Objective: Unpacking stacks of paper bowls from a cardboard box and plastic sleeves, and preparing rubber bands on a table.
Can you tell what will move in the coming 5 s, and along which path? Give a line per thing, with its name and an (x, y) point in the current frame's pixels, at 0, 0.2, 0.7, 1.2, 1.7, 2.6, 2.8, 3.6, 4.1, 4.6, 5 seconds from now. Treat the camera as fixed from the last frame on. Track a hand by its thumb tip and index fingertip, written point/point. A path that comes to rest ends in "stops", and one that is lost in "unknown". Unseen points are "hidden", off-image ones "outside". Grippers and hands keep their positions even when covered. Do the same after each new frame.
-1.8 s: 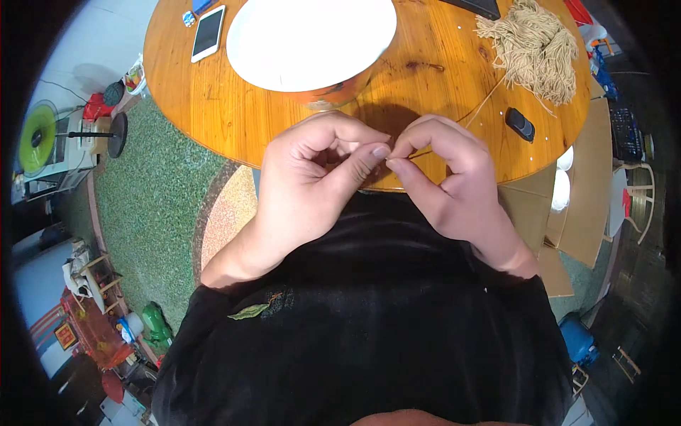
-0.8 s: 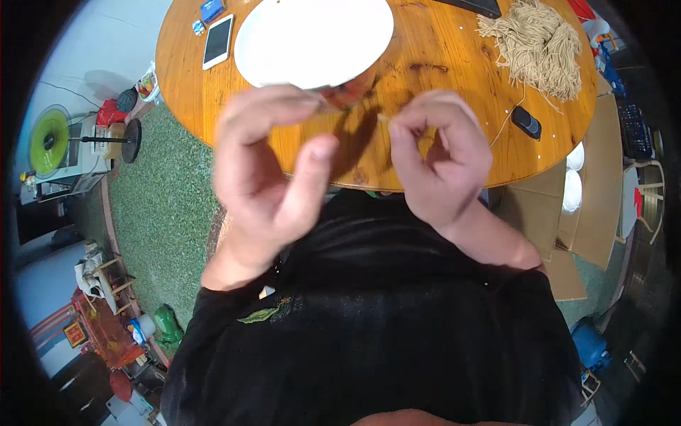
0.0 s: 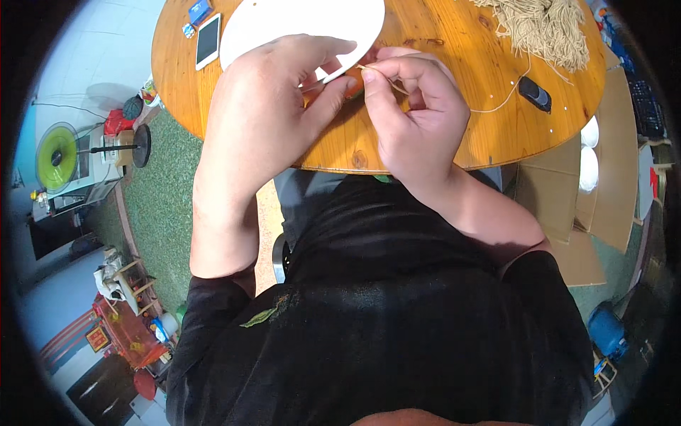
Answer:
orange paper bowl with white interior: (304, 27) (305, 26) (306, 23) (321, 20) (315, 25) (307, 20) (305, 19) (310, 34) stops
length of tan twine: (468, 110) (470, 109) (469, 108) (470, 107) (418, 88) (397, 66) (424, 58) (368, 61) (369, 54) (402, 91) (421, 96)
left hand: (344, 84)/(347, 47) (342, 85)/(344, 48) (331, 81)/(342, 50) (338, 68)/(350, 59) (318, 48)/(320, 42) (348, 71)/(361, 57) (347, 76)/(355, 56) (359, 66)/(359, 58) (345, 74)/(347, 67) (351, 66)/(352, 62) (347, 62)/(354, 53)
right hand: (368, 78)/(376, 74) (370, 78)/(373, 74) (367, 78)/(373, 75) (367, 78)/(368, 69) (372, 74)/(374, 79) (390, 70)/(380, 76) (394, 59)/(387, 60) (391, 40)/(378, 35) (403, 8)/outside (373, 83)/(382, 72) (372, 70)/(382, 63)

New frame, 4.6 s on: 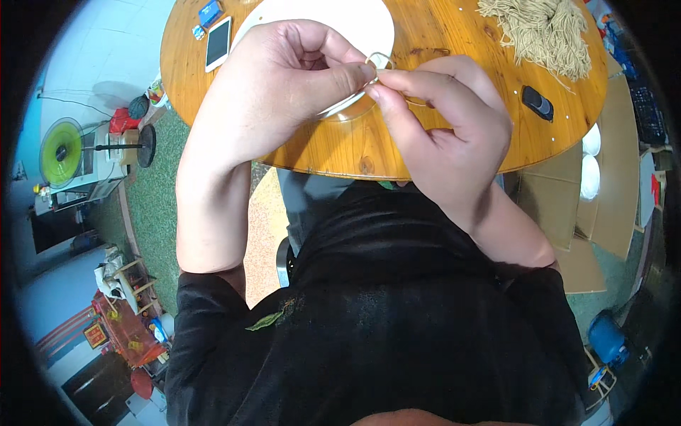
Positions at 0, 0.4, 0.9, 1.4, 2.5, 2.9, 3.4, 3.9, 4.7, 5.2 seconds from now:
orange paper bowl with white interior: (319, 45) (320, 43) (318, 48) (317, 38) (313, 46) (311, 47) (315, 39) (344, 43) (338, 37) (343, 49)
length of tan twine: (410, 100) (428, 105) (385, 68) (384, 70) (383, 89) (387, 64) (371, 98) (400, 44) (417, 63) (409, 58)
left hand: (361, 74)/(362, 71) (357, 71)/(364, 62) (365, 75)/(373, 51) (362, 81)/(364, 71) (311, 76)/(308, 74) (327, 109)/(323, 101) (345, 101)/(351, 92) (372, 77)/(377, 73) (382, 80)/(375, 64) (373, 70)/(369, 33)
right hand: (382, 92)/(391, 81) (381, 79)/(391, 72) (393, 69)/(379, 68) (394, 78)/(380, 69) (394, 88)/(400, 84) (405, 52)/(404, 43) (362, 70)/(350, 52) (407, 99)/(421, 78) (403, 111)/(408, 107) (409, 79)/(410, 70)

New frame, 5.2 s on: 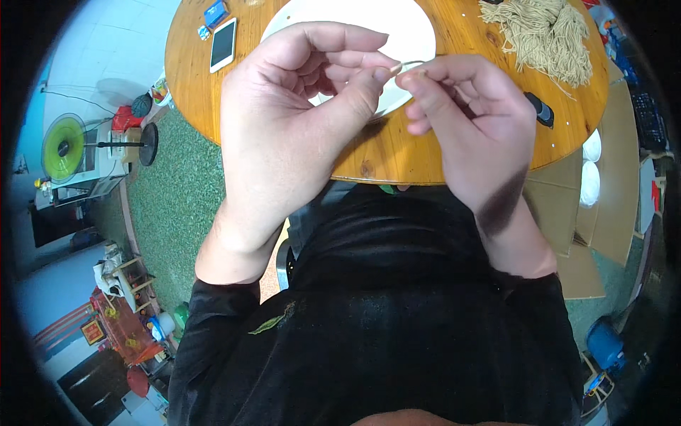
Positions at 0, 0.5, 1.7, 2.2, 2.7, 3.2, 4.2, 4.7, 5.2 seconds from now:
orange paper bowl with white interior: (349, 53) (350, 48) (355, 42) (362, 54) (368, 53) (363, 57) (368, 56) (370, 70) (368, 73)
length of tan twine: (413, 64) (414, 71) (426, 96) (419, 86) (419, 86) (422, 86) (437, 50) (466, 59) (479, 74)
left hand: (378, 74)/(375, 39) (391, 81)/(394, 49) (383, 112)/(403, 95) (390, 90)/(385, 96) (394, 83)/(391, 85) (408, 67)/(419, 58) (429, 72)/(434, 35) (426, 90)/(443, 61) (431, 97)/(439, 62)
right hand: (413, 84)/(413, 75) (414, 78)/(411, 70) (429, 100)/(422, 86) (428, 115)/(422, 97) (432, 115)/(426, 96) (428, 115)/(426, 97) (418, 76)/(408, 71) (455, 71)/(435, 72) (465, 95)/(449, 86)

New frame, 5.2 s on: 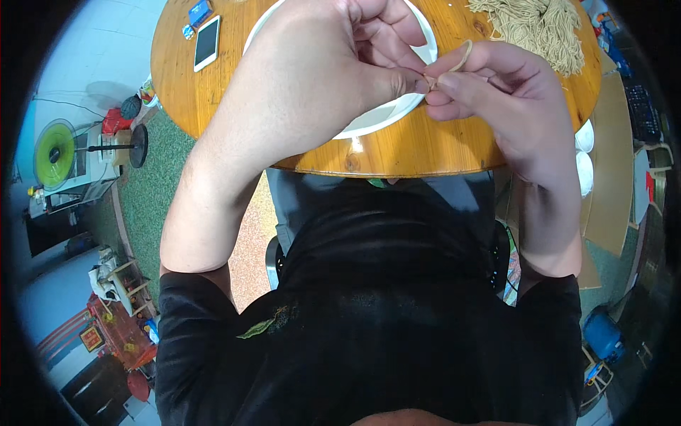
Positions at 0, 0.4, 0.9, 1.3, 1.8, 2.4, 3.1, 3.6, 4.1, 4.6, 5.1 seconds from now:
orange paper bowl with white interior: (345, 64) (339, 63) (339, 64) (342, 64) (340, 61) (328, 41) (322, 35) (258, 42) (214, 23) (230, 42) (271, 50)
length of tan twine: (462, 60) (452, 62) (472, 96) (472, 97) (479, 79) (449, 78) (385, 155) (310, 121) (308, 74) (343, 14) (364, 39)
left hand: (412, 86)/(419, 49) (421, 93)/(420, 62) (424, 85)/(431, 74) (423, 81)/(427, 70) (423, 89)/(425, 94) (375, 73)/(387, 52) (357, 132)/(356, 120) (192, 87)/(189, 81) (200, 135)/(163, 146) (228, 105)/(225, 90) (289, 123)/(281, 92)
right hand: (448, 82)/(431, 73) (446, 84)/(442, 69) (434, 87)/(440, 75) (425, 97)/(438, 87) (436, 85)/(449, 78) (440, 107)/(453, 100) (409, 177)/(416, 154) (452, 182)/(451, 170) (475, 109)/(450, 104) (454, 46)/(438, 30) (417, 58)/(411, 41)

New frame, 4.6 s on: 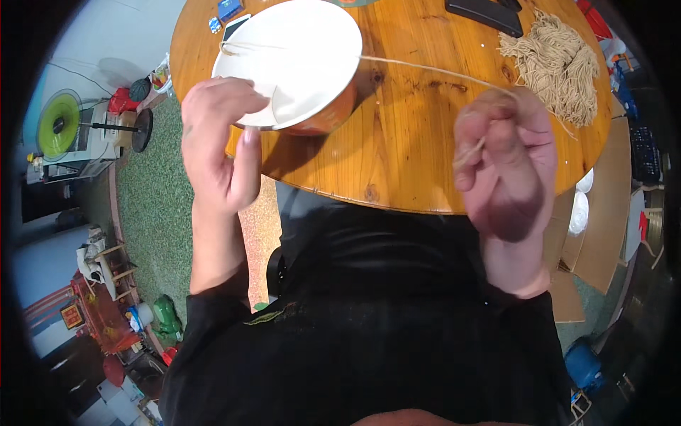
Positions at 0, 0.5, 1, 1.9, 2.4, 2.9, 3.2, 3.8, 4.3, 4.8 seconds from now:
orange paper bowl with white interior: (291, 66) (320, 77) (324, 76) (324, 76) (333, 82) (335, 90) (332, 84) (332, 84) (326, 68) (336, 66)
length of tan twine: (410, 65) (420, 92) (426, 92) (390, 136) (393, 110) (388, 94) (390, 96) (399, 75) (398, 93) (383, 92)
left hand: (265, 124)/(263, 107) (323, 152)/(322, 122) (401, 174)/(399, 135) (360, 188)/(363, 174) (322, 121)/(341, 107) (325, 98)/(342, 82) (332, 113)/(352, 101) (350, 113)/(352, 105) (353, 110)/(356, 109) (352, 93)/(356, 87)
right hand: (505, 126)/(493, 104) (467, 124)/(463, 104) (434, 144)/(434, 130) (386, 184)/(390, 174) (378, 146)/(388, 150) (373, 142)/(382, 143) (369, 140)/(379, 144) (369, 137)/(378, 137) (379, 145)/(389, 139) (390, 110)/(413, 83)

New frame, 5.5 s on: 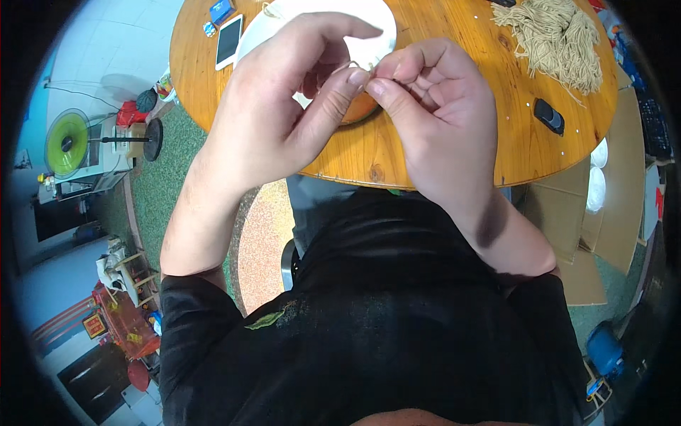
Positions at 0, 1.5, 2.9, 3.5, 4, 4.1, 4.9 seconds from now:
length of tan twine: (368, 68) (371, 99) (373, 77) (367, 70) (373, 73) (371, 80) (376, 78)
left hand: (356, 74)/(367, 57) (346, 74)/(344, 16) (345, 86)/(371, 65) (340, 78)/(335, 70) (349, 90)/(350, 75) (350, 96)/(352, 82) (350, 78)/(349, 70)
right hand: (375, 84)/(387, 73) (373, 77)/(381, 63) (380, 70)/(382, 55) (390, 70)/(388, 58) (393, 70)/(402, 54) (393, 68)/(401, 54) (389, 87)/(394, 80)

